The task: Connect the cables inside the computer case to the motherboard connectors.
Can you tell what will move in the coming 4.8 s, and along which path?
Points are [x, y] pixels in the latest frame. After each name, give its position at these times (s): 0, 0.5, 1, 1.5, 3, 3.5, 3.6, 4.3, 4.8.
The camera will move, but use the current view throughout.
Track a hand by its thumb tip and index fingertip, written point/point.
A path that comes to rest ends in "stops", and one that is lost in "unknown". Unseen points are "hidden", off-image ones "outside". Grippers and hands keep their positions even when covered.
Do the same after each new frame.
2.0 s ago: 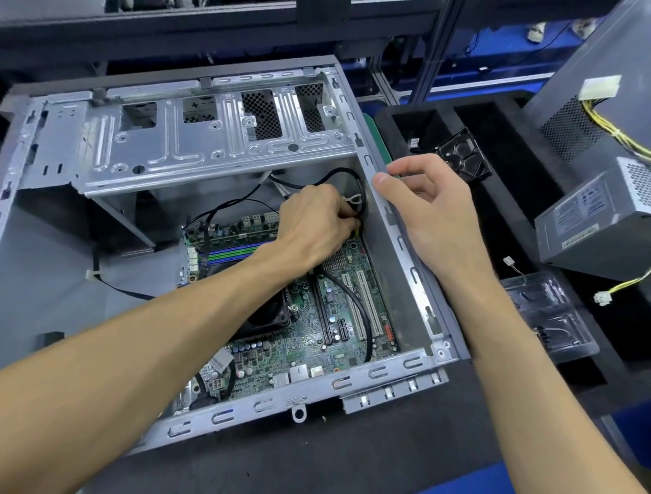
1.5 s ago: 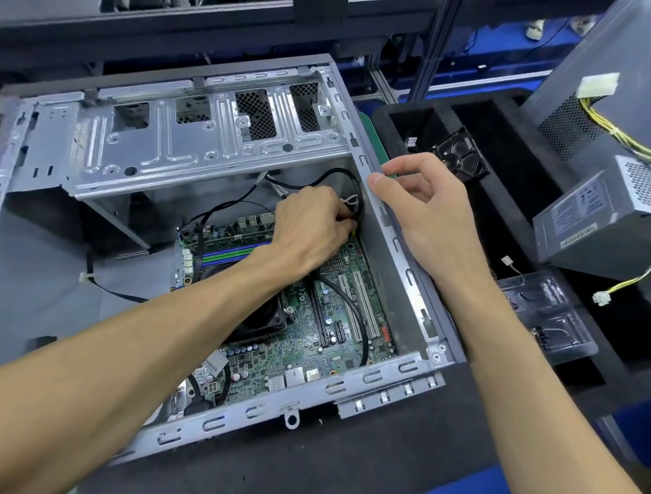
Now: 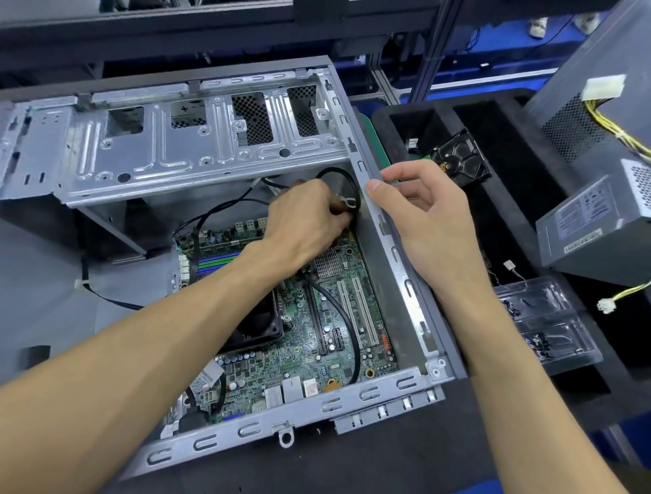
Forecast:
black cable with orange connector: [338, 308] [338, 308] [338, 308] [338, 308] [298, 317] [254, 160] [252, 152] [213, 193] [213, 216]
left hand: [352, 206]/[343, 215] [355, 211]/[335, 221] [352, 210]/[328, 224] [352, 210]/[334, 226] [332, 306]/[321, 324] [198, 95]/[206, 150] [197, 100]/[210, 145] [219, 209]/[225, 212] [226, 232]/[233, 229]
right hand: [372, 181]/[380, 177] [372, 181]/[379, 178] [372, 180]/[379, 177] [370, 181]/[379, 179] [373, 182]/[383, 178] [287, 241]/[275, 254] [293, 224]/[274, 239] [270, 219]/[228, 175] [241, 240]/[193, 188]

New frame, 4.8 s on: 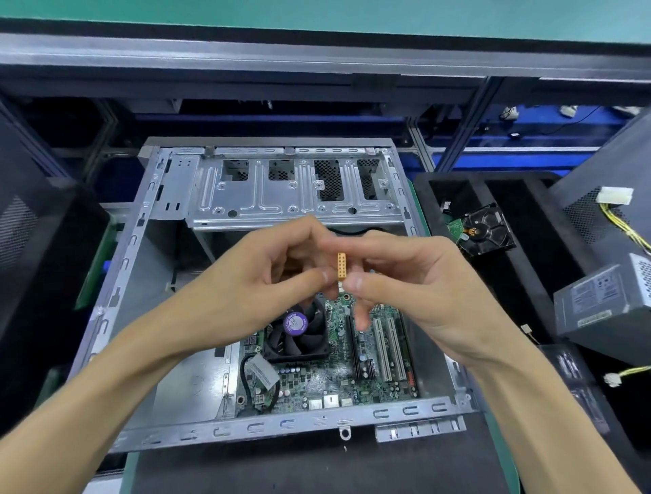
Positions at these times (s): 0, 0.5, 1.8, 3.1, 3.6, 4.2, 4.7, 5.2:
black cable with orange connector: [341, 267] [314, 257] [315, 313] [319, 325] [324, 320] stops
left hand: [333, 274]/[338, 273] [345, 280]/[347, 265] [426, 363]/[418, 361] [415, 373]/[402, 364] [417, 367]/[403, 353] [419, 375]/[410, 365] [421, 377]/[406, 367] [427, 374]/[406, 362]
right hand: [346, 282]/[322, 244] [361, 269]/[346, 241] [426, 287]/[439, 270] stops

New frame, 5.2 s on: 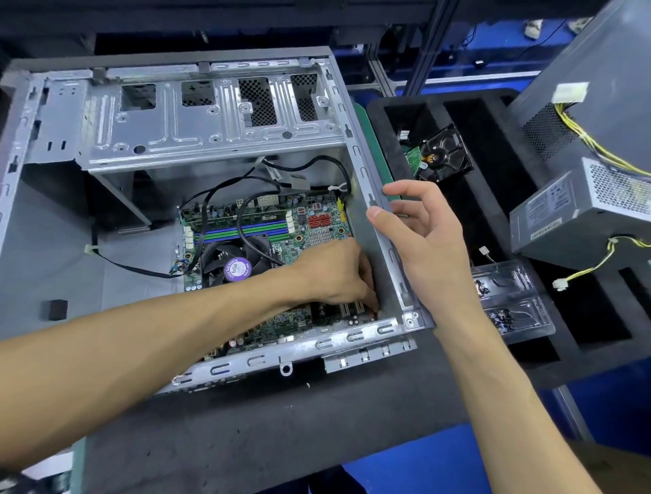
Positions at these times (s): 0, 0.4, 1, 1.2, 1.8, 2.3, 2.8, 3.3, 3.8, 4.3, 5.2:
left hand: [383, 303]/[362, 295] [376, 301]/[361, 293] [371, 303]/[351, 296] [363, 301]/[357, 295] [379, 304]/[364, 294] [373, 305]/[357, 296] [379, 299]/[366, 293] [381, 305]/[363, 296] [380, 301]/[362, 294] [375, 305]/[357, 300] [381, 303]/[372, 282]

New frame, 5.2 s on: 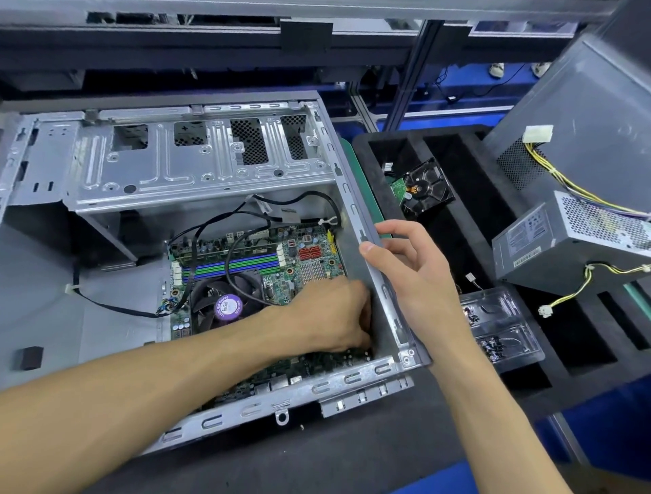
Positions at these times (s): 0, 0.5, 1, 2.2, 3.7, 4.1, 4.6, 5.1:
black cable with orange connector: [260, 300] [249, 295] [247, 296] [250, 299] [252, 299] [252, 300] [259, 305] [257, 304]
left hand: [375, 336]/[365, 314] [366, 334]/[365, 319] [359, 329]/[358, 320] [365, 328]/[357, 321] [371, 332]/[361, 316] [371, 337]/[361, 321] [359, 336]/[351, 327] [369, 333]/[354, 324]

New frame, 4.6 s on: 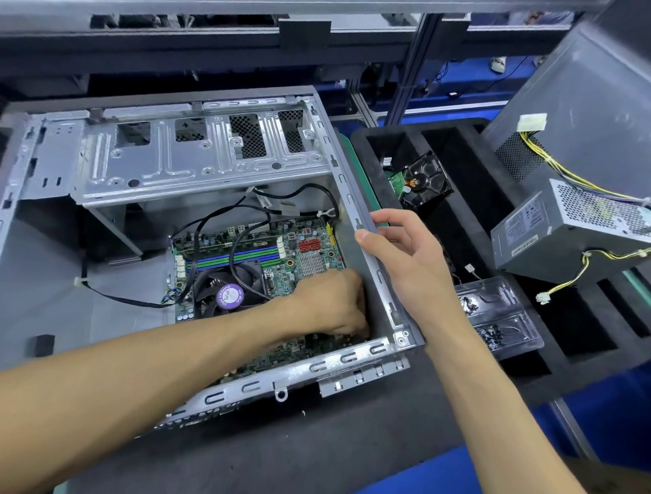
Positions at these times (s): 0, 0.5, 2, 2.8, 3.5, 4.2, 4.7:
black cable with orange connector: [260, 295] [258, 295] [285, 310] stops
left hand: [358, 325]/[351, 316] [368, 322]/[353, 312] [332, 244]/[330, 250] [332, 219]/[323, 220] [159, 247]/[152, 252] [177, 242]/[157, 250] [153, 256]/[141, 262]
right hand: [359, 232]/[366, 220] [358, 231]/[366, 219] [353, 172]/[357, 163] [344, 168]/[343, 166] [226, 202]/[210, 215] [221, 226]/[203, 237] [190, 358]/[177, 369]

